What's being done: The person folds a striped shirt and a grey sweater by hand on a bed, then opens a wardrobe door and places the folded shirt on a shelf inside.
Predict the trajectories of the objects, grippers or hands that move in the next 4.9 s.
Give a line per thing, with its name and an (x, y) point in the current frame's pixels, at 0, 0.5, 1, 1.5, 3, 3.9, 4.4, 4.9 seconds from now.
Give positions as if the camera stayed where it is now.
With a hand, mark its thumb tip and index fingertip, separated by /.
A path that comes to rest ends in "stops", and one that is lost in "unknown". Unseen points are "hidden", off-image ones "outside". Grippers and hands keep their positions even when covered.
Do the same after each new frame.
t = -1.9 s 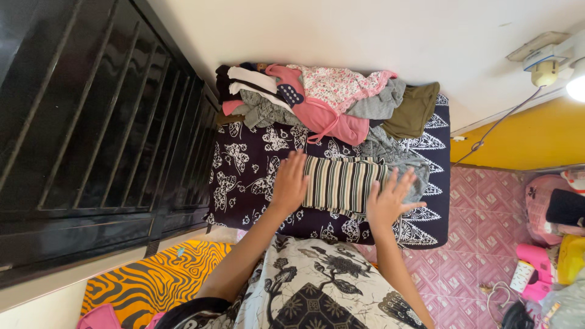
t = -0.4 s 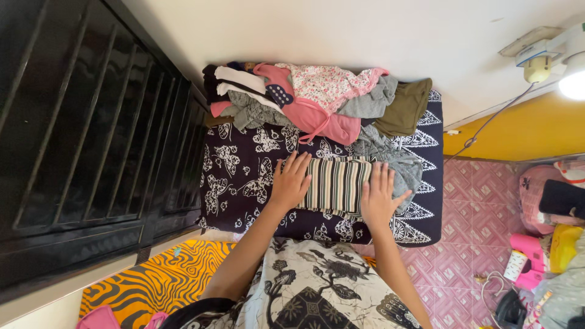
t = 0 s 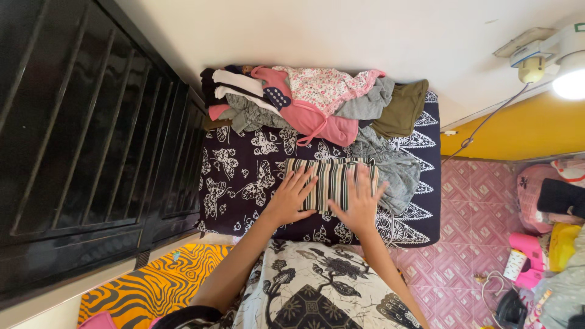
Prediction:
striped shirt: (332, 186) (333, 184) (336, 187) (332, 185) (301, 179) (294, 182) stops
left hand: (314, 212)/(315, 176) (308, 207)/(314, 178) (299, 204)/(315, 179) (325, 181)/(326, 161) (278, 171)/(264, 167) (287, 182)/(293, 173) (298, 181)/(303, 166) (299, 183)/(294, 162)
right hand: (328, 200)/(352, 170) (362, 194)/(349, 171) (369, 215)/(354, 191) (327, 177)/(328, 157) (299, 193)/(300, 167) (298, 188)/(301, 176) (313, 183)/(320, 159) (297, 181)/(299, 159)

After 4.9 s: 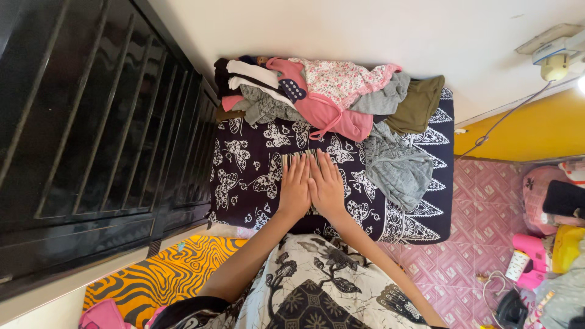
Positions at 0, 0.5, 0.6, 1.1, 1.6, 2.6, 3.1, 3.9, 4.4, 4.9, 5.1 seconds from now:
striped shirt: (309, 180) (309, 181) (309, 181) (308, 184) (306, 164) (319, 180) (317, 181) (318, 181) (313, 178) stops
left hand: (311, 180)/(307, 159) (304, 177)/(298, 157) (304, 177)/(294, 156) (312, 182)/(302, 176) (314, 189)/(319, 165) (290, 162)/(286, 166) (313, 195)/(308, 176) (320, 196)/(315, 170) (311, 192)/(304, 165) (307, 176)/(297, 152) (300, 167)/(299, 148)
right hand: (309, 178)/(312, 156) (313, 180)/(315, 158) (314, 179)/(316, 157) (317, 181)/(319, 157) (352, 178)/(342, 154) (355, 172)/(354, 173) (329, 175)/(334, 156) (317, 150)/(319, 156) (320, 177)/(320, 160) (310, 167)/(316, 150) (310, 154)/(319, 155)

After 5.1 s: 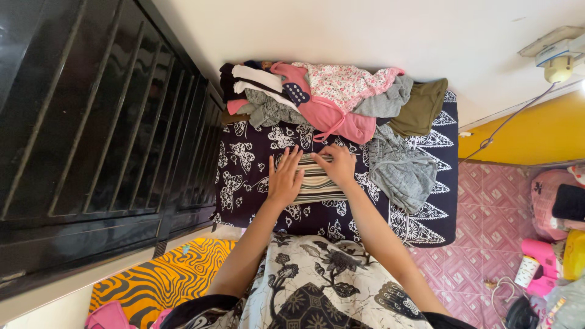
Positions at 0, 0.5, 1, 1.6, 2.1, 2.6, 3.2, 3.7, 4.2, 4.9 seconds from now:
striped shirt: (314, 178) (313, 177) (315, 178) (313, 176) (314, 185) (316, 190) (318, 181) (322, 187) (315, 181) (317, 184)
left hand: (302, 170)/(300, 151) (289, 167)/(288, 152) (308, 179)/(304, 157) (292, 187)/(284, 181) (291, 185)/(296, 181) (295, 169)/(299, 172) (316, 188)/(315, 166) (310, 177)/(306, 156) (314, 188)/(313, 167) (297, 175)/(294, 155)
right hand: (312, 157)/(321, 158) (331, 164)/(334, 150) (324, 166)/(321, 152) (342, 183)/(345, 176) (342, 185)/(331, 184) (341, 174)/(338, 173) (316, 185)/(317, 166) (344, 178)/(343, 163) (315, 187)/(314, 167) (335, 180)/(340, 162)

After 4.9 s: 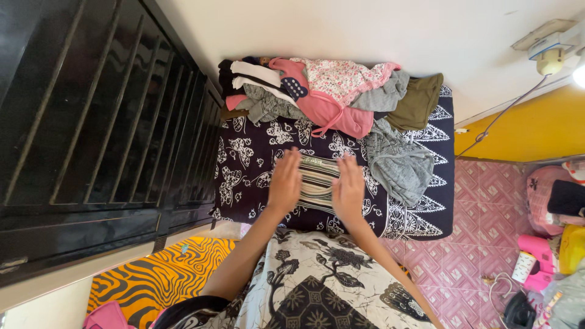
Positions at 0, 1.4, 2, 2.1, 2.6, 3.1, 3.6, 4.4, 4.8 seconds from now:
striped shirt: (317, 182) (318, 183) (322, 186) (322, 189) (319, 186) (316, 183) (322, 179) (330, 233) (321, 265)
left hand: (298, 173)/(295, 153) (295, 162)/(290, 162) (292, 171)/(289, 178) (295, 174)/(294, 185) (287, 162)/(309, 167) (278, 166)/(302, 167) (280, 169)/(291, 159) (293, 230)/(299, 202) (279, 263)/(287, 229)
right hand: (336, 178)/(340, 159) (350, 173)/(352, 176) (354, 187)/(354, 187) (348, 189)/(352, 189) (350, 175)/(337, 180) (357, 176)/(335, 170) (364, 181)/(346, 172) (375, 242)/(369, 213) (363, 281)/(363, 240)

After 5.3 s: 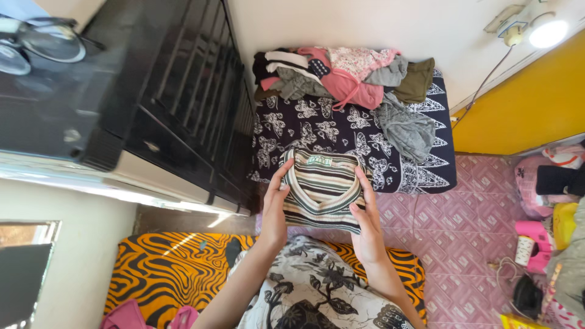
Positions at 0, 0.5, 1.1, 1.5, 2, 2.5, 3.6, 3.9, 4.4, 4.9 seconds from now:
striped shirt: (322, 190) (237, 205) (144, 261) (123, 301) outside outside outside outside outside outside
left hand: (287, 188)/(293, 161) (211, 200)/(221, 171) (137, 248)/(153, 213) (118, 280)/(134, 244) (117, 310)/(132, 274) outside/(127, 315) outside outside outside outside
right hand: (351, 204)/(357, 170) (274, 226)/(287, 180) (197, 273)/(221, 220) (180, 309)/(202, 255) outside/(200, 289) outside/(202, 321) outside/(51, 291) outside outside outside

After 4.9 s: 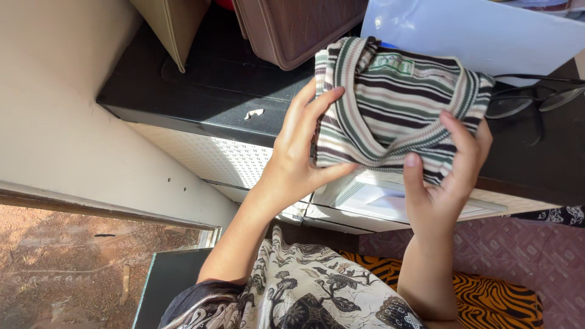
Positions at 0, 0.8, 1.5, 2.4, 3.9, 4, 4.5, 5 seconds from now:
striped shirt: (399, 110) (386, 108) stops
plain white wardrobe door: (224, 160) (224, 160) (254, 165) (218, 244) (197, 203) (195, 200) (202, 226) (202, 226)
white wardrobe door with mirror: (393, 192) (393, 192) (428, 190) (417, 274) (442, 244) (446, 239) (497, 291) (497, 291)
left hand: (358, 169)/(338, 91) (315, 184)/(305, 163) (322, 204)/(318, 194) (312, 225)/(309, 209) (217, 224)/(204, 224) (211, 227)/(202, 225) (294, 266)/(295, 256) (340, 280)/(342, 268)
right hand: (410, 150)/(443, 122) (325, 186)/(339, 174) (338, 192)/(356, 190) (350, 209)/(351, 213) (430, 286)/(440, 284) (447, 297)/(454, 291) (424, 283)/(433, 278) (414, 252)/(436, 246)

